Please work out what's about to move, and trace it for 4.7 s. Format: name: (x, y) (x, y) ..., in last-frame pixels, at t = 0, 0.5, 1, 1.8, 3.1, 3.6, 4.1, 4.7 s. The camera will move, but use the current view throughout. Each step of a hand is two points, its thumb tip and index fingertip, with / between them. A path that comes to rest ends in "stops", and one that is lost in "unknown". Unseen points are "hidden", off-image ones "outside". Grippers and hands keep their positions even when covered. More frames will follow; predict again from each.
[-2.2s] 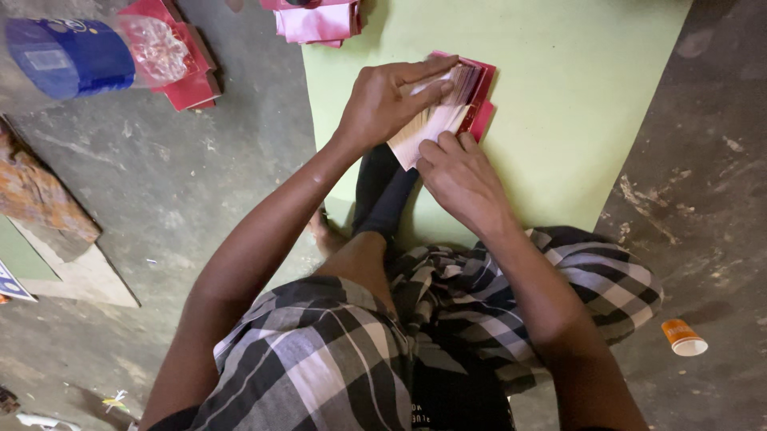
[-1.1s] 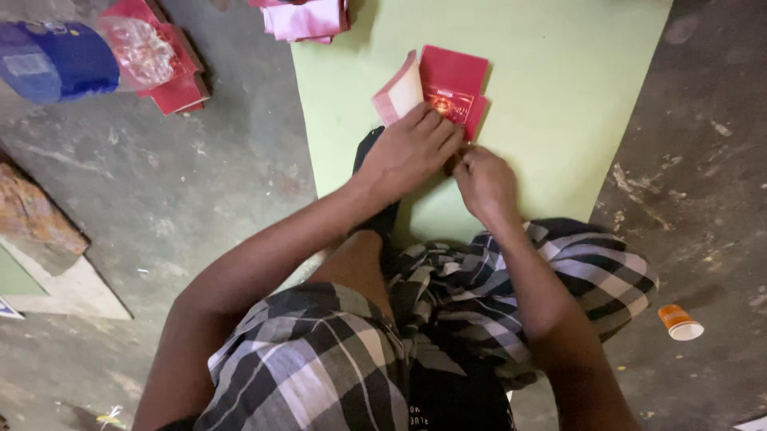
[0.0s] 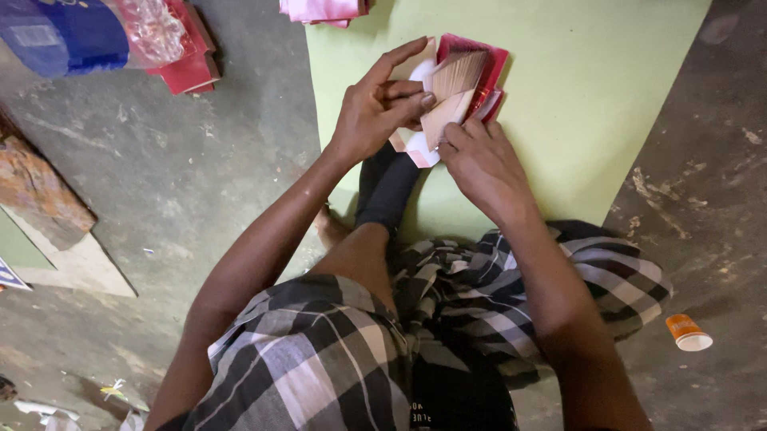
stack of red printed box blanks: (455, 96) (450, 96) (449, 95) (445, 97) (440, 99) (439, 100) (435, 102) (464, 89)
left hand: (429, 102)/(422, 43) (430, 91)/(438, 66) (433, 87)/(438, 45) (440, 79)/(447, 48) (449, 70)/(455, 33) (451, 76)/(459, 40) (449, 73)/(452, 37) (434, 105)/(436, 57)
right hand: (449, 160)/(446, 156) (449, 164)/(449, 160) (445, 161)/(443, 158) (444, 161)/(442, 155) (439, 160)/(437, 154) (440, 161)/(438, 156) (441, 168)/(443, 156) (485, 112)/(495, 85)

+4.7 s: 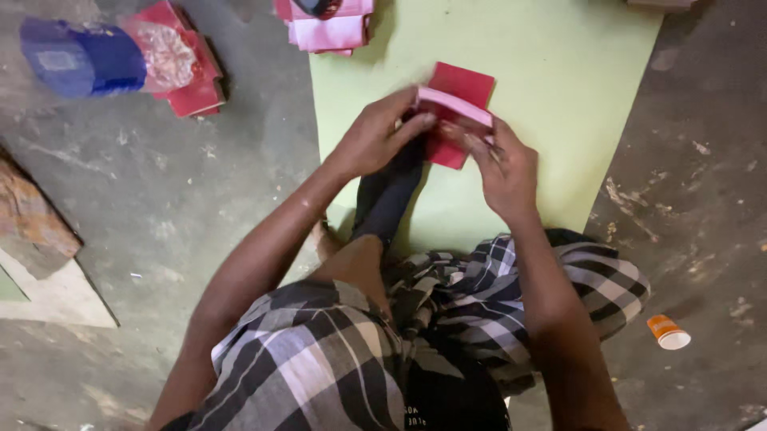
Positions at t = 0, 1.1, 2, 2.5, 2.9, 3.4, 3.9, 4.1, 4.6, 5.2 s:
stack of red printed box blanks: (453, 114) (403, 161) (407, 96) (349, 7) (346, 10) (329, 30) stops
stack of red printed box blanks: (460, 86) (460, 86) (460, 86) (460, 86) (460, 86) (454, 119) stops
left hand: (426, 128)/(427, 86) (370, 172)/(405, 140) (370, 80)/(368, 73) unknown
right hand: (471, 134)/(479, 111) (431, 188)/(437, 157) (454, 112)/(457, 97) (405, 9)/(404, 3) (395, 3)/outside (473, 143)/(490, 125) (484, 137)/(480, 121) (485, 160)/(479, 142) (473, 156)/(446, 185) (442, 163)/(443, 182)

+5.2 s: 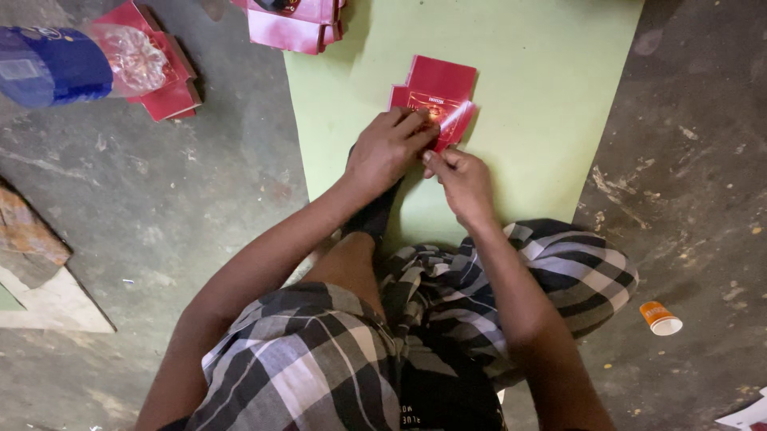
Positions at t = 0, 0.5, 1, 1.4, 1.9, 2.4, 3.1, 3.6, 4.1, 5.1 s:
left hand: (423, 150)/(437, 123) (407, 121)/(389, 58) (401, 116)/(401, 81) (383, 108)/(373, 66) (389, 117)/(370, 63) (393, 109)/(396, 82) (397, 103)/(399, 68) (400, 99)/(405, 68) (407, 100)/(412, 70) (414, 92)/(418, 61)
right hand: (427, 155)/(429, 174) (422, 173)/(415, 165) (423, 167)/(429, 172) (421, 170)/(416, 166) (418, 170)/(416, 164) (417, 171)/(414, 166) (417, 172)/(414, 168) stops

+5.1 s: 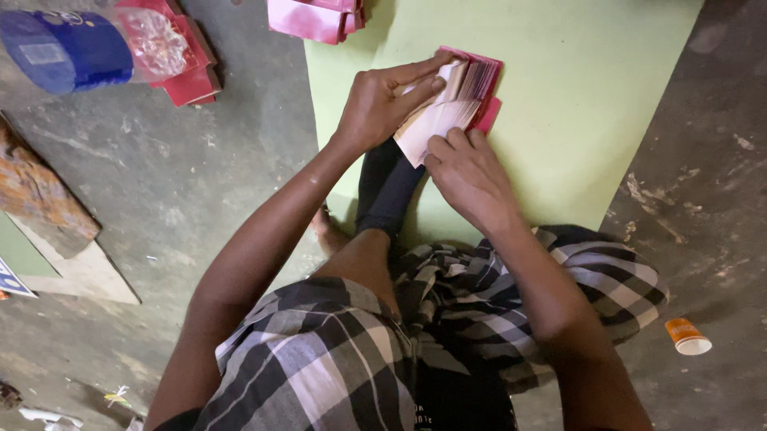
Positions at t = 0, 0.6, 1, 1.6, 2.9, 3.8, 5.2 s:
left hand: (441, 85)/(448, 51) (447, 87)/(453, 54) (450, 82)/(456, 48) (454, 81)/(463, 44) (452, 157)/(459, 139) (434, 88)/(421, 29) (430, 96)/(435, 59)
right hand: (436, 170)/(435, 168) (436, 172)/(434, 169) (436, 171)/(433, 169) (436, 170)/(433, 168) (469, 161)/(475, 165) (450, 166)/(446, 162) (448, 167)/(445, 163)

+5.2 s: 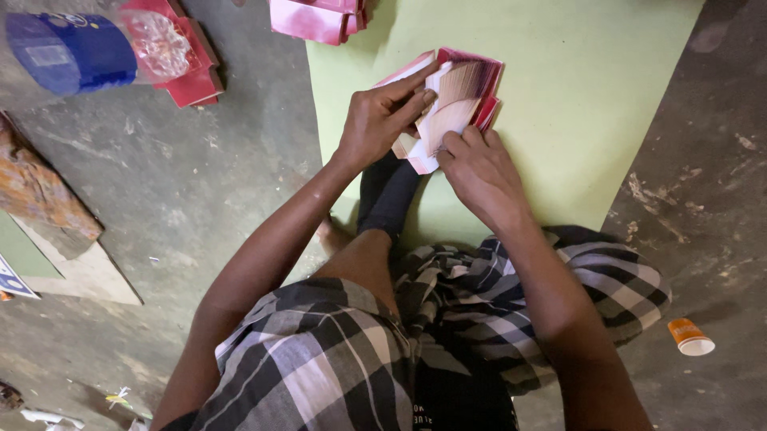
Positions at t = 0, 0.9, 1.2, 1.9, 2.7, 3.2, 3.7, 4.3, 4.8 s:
stack of red printed box blanks: (446, 108) (444, 106) (443, 108) (443, 108) (441, 108) (440, 108) (436, 110) (467, 105) (417, 163)
left hand: (431, 96)/(436, 60) (437, 90)/(445, 59) (438, 86)/(448, 57) (446, 85)/(451, 55) (456, 82)/(459, 49) (455, 84)/(463, 49) (450, 85)/(448, 48) (444, 109)/(448, 78) (390, 152)/(392, 143)
right hand: (450, 168)/(446, 164) (445, 169)/(442, 165) (444, 169)/(441, 165) (442, 167)/(440, 165) (444, 167)/(441, 164) (442, 168)/(441, 164) (460, 143)/(461, 142) (483, 117)/(504, 86) (452, 189)/(466, 145)

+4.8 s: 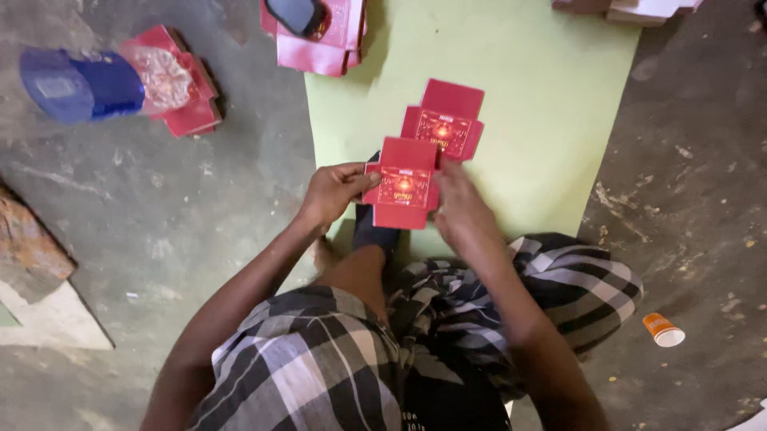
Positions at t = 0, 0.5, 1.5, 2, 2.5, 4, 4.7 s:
stack of red printed box blanks: (404, 184) (403, 183) (412, 107) (328, 29) (323, 39) stops
small black mobile phone: (295, 13) (295, 13) (295, 13) (302, 12) (308, 10) (296, 30) (296, 30)
left hand: (378, 175)/(378, 167) (367, 192)/(403, 157) (353, 82)/(332, 70) unknown
right hand: (437, 208)/(447, 167) (425, 217)/(430, 175) (456, 117)/(458, 104) (385, 9)/(383, 6) (446, 62)/(480, 32) (457, 162)/(441, 171) (441, 171)/(442, 190)

